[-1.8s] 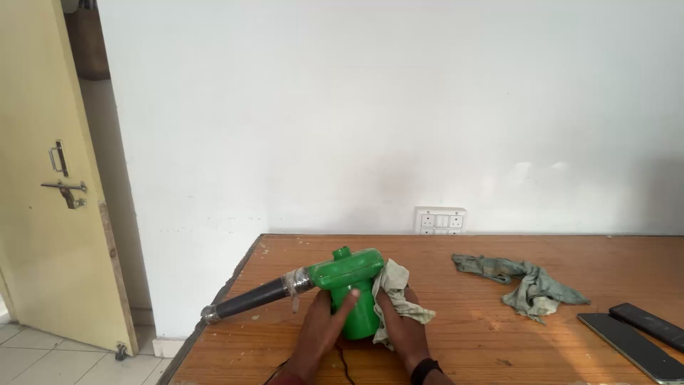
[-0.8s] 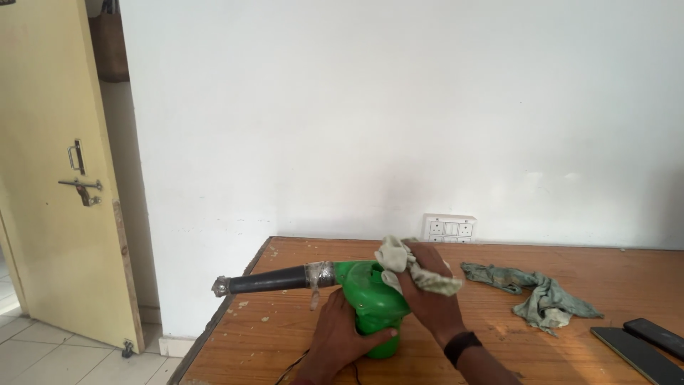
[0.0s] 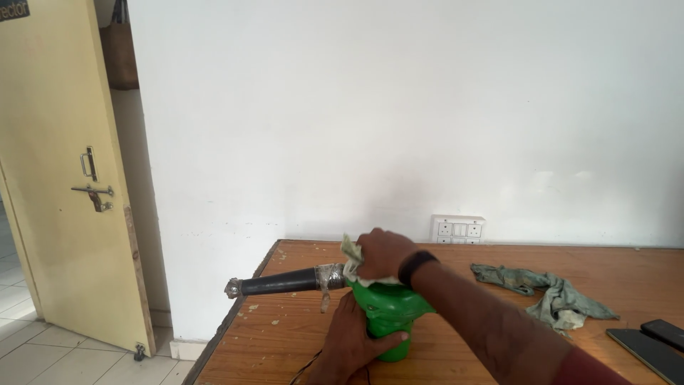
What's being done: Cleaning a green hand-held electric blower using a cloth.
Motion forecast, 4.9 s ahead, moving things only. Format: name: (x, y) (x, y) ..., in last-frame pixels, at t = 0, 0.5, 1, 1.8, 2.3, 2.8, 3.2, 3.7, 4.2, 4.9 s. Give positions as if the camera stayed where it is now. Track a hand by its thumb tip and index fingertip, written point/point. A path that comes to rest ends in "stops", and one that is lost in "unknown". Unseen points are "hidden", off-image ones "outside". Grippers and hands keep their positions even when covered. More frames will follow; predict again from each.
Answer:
green electric blower with black nozzle: (383, 299) (388, 293) (383, 290) (383, 285) (361, 278) (371, 283) (371, 280) (366, 274) stops
pale green checked cloth: (358, 264) (418, 265) (433, 266) (440, 306) (411, 322) (418, 320) (413, 324) (387, 332) (407, 324) (406, 324)
left hand: (405, 339)/(381, 295) (409, 335)/(385, 290) (406, 335)/(384, 287) (397, 311)/(363, 290) (375, 297)/(351, 292) (380, 310)/(363, 286) (372, 306)/(359, 280) (352, 293)/(350, 286) (374, 293)/(358, 291) (384, 304)/(357, 289)
right hand: (360, 279)/(367, 265) (394, 246)/(395, 253) (413, 265)/(412, 270) (439, 290)/(437, 277) (407, 305)/(405, 300) (426, 298)/(417, 289) (415, 304)/(407, 293) (383, 340)/(382, 329) (420, 312)/(420, 323) (408, 309)/(406, 297)

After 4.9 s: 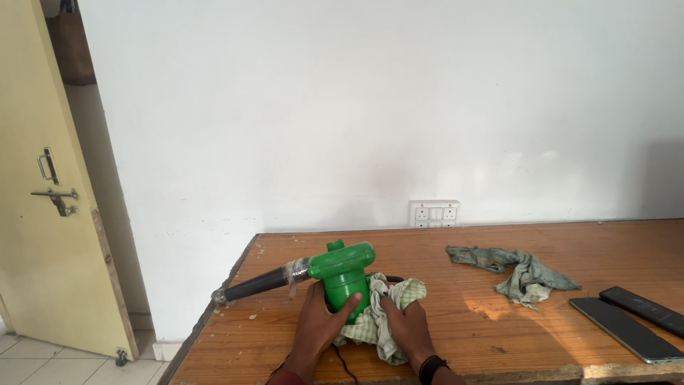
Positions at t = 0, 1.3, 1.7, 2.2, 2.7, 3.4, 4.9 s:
pale green checked cloth: (383, 311) (389, 312) (408, 308) (390, 299) (375, 303) (380, 304) (396, 294)
left hand: (359, 294)/(333, 281) (368, 308)/(335, 277) (367, 304)/(332, 272) (364, 303)/(332, 272) (352, 288)/(321, 273) (359, 302)/(329, 273) (357, 297)/(333, 275)
right hand: (384, 297)/(382, 285) (390, 284)/(387, 276) (430, 278)/(425, 274) (405, 287)/(407, 268) (367, 311)/(369, 294) (366, 318)/(369, 289) (394, 295)/(401, 281)

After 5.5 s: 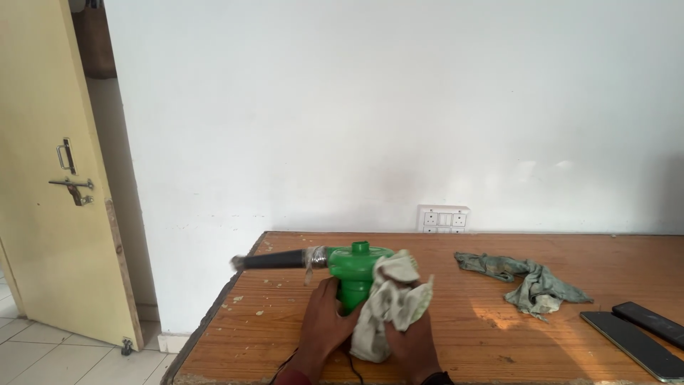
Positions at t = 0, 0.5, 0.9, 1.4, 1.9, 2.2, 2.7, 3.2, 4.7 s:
green electric blower with black nozzle: (355, 271) (370, 276) (375, 274) (366, 267) (378, 267) (375, 264) (375, 261) (359, 261) (364, 255)
pale green checked cloth: (391, 302) (413, 305) (423, 295) (408, 288) (423, 296) (400, 314) (397, 317) (394, 319) (398, 306)
left hand: (365, 304)/(341, 278) (373, 309)/(361, 293) (369, 308)/(360, 292) (370, 308)/(355, 283) (372, 309)/(362, 296) (376, 311)/(368, 296) (369, 311)/(375, 290) (372, 318)/(377, 290) (371, 312)/(361, 272)
right hand: (386, 315)/(402, 282) (404, 296)/(411, 281) (410, 290)/(418, 277) (389, 299)/(402, 277) (406, 297)/(406, 293) (401, 299)/(400, 293) (396, 297)/(405, 288) (388, 301)/(385, 308) (394, 295)/(392, 288)

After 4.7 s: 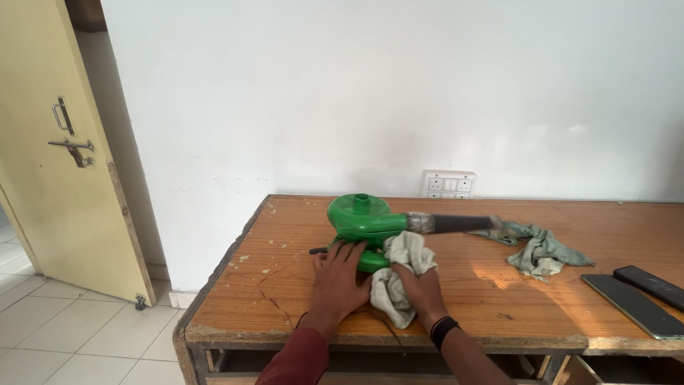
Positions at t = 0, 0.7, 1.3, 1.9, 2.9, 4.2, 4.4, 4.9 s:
green electric blower with black nozzle: (367, 224) (365, 229) (368, 231) (372, 234) (364, 232) (352, 224) (347, 229) (348, 229)
pale green checked cloth: (400, 274) (397, 276) (420, 245) (416, 250) (402, 248) (380, 250) stops
left hand: (373, 279)/(364, 240) (369, 289)/(366, 251) (378, 290)/(372, 257) (379, 293)/(378, 263) (330, 244)/(325, 234) (372, 281)/(362, 286) (372, 284)/(365, 284) (372, 274)/(366, 281)
right hand: (395, 263)/(394, 256) (388, 269)/(389, 258) (397, 256)/(418, 226) (404, 257)/(408, 234) (386, 263)/(390, 246) (382, 285)/(374, 256) (385, 275)/(387, 239) (383, 277)/(377, 253)

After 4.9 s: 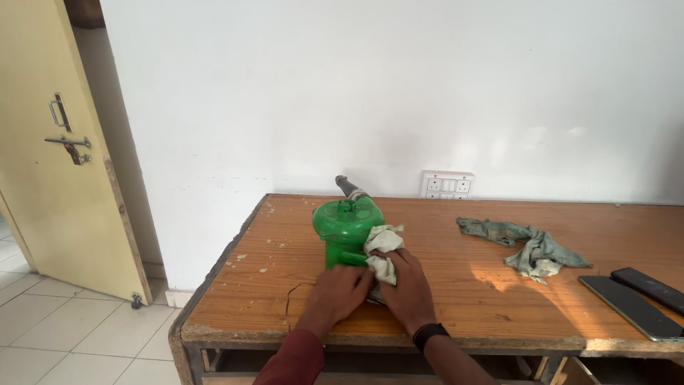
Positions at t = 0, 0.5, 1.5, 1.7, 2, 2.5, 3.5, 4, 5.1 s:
green electric blower with black nozzle: (347, 229) (355, 222) (357, 219) (367, 222) (364, 225) (357, 220) (363, 226) (360, 228) (356, 227)
pale green checked cloth: (383, 250) (399, 256) (382, 259) (362, 259) (385, 263) (381, 250) (390, 254) (364, 273) (383, 258)
left hand: (371, 274)/(365, 281) (338, 247)/(316, 220) (356, 266)/(337, 247) (357, 272)/(338, 244) (360, 270)/(342, 247) (366, 270)/(335, 238) (360, 277)/(349, 244) (350, 270)/(347, 246) (359, 266)/(351, 251)
right hand: (382, 277)/(376, 253) (389, 266)/(381, 240) (383, 272)/(371, 257) (365, 282)/(356, 257) (379, 279)/(393, 274) (374, 281)/(370, 244) (384, 271)/(397, 230) (357, 294)/(360, 250) (372, 277)/(375, 243)

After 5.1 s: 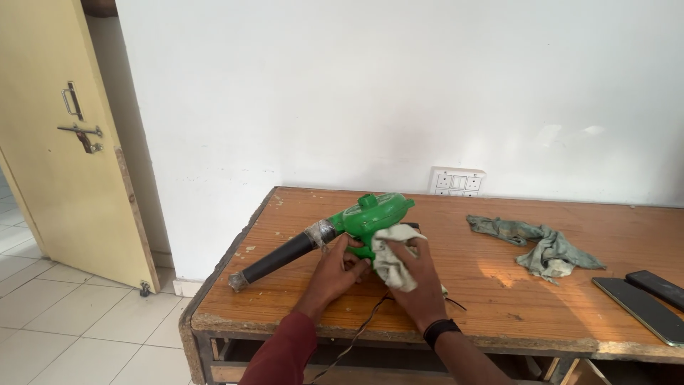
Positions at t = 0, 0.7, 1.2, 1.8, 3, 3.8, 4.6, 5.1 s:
pale green checked cloth: (394, 255) (386, 263) (392, 259) (387, 258) (392, 259) (383, 266) (385, 274) (395, 258)
left hand: (369, 262)/(362, 247) (369, 264)/(360, 245) (370, 261)/(360, 245) (333, 251)/(313, 220) (319, 242)/(316, 224) (310, 234)/(314, 229) (308, 232)/(313, 227) (328, 245)/(330, 241)
right hand: (383, 273)/(386, 239) (378, 278)/(383, 245) (384, 271)/(394, 230) (381, 273)/(389, 236) (388, 274)/(394, 237) (372, 277)/(376, 242) (377, 274)/(381, 253) (389, 275)/(395, 236)

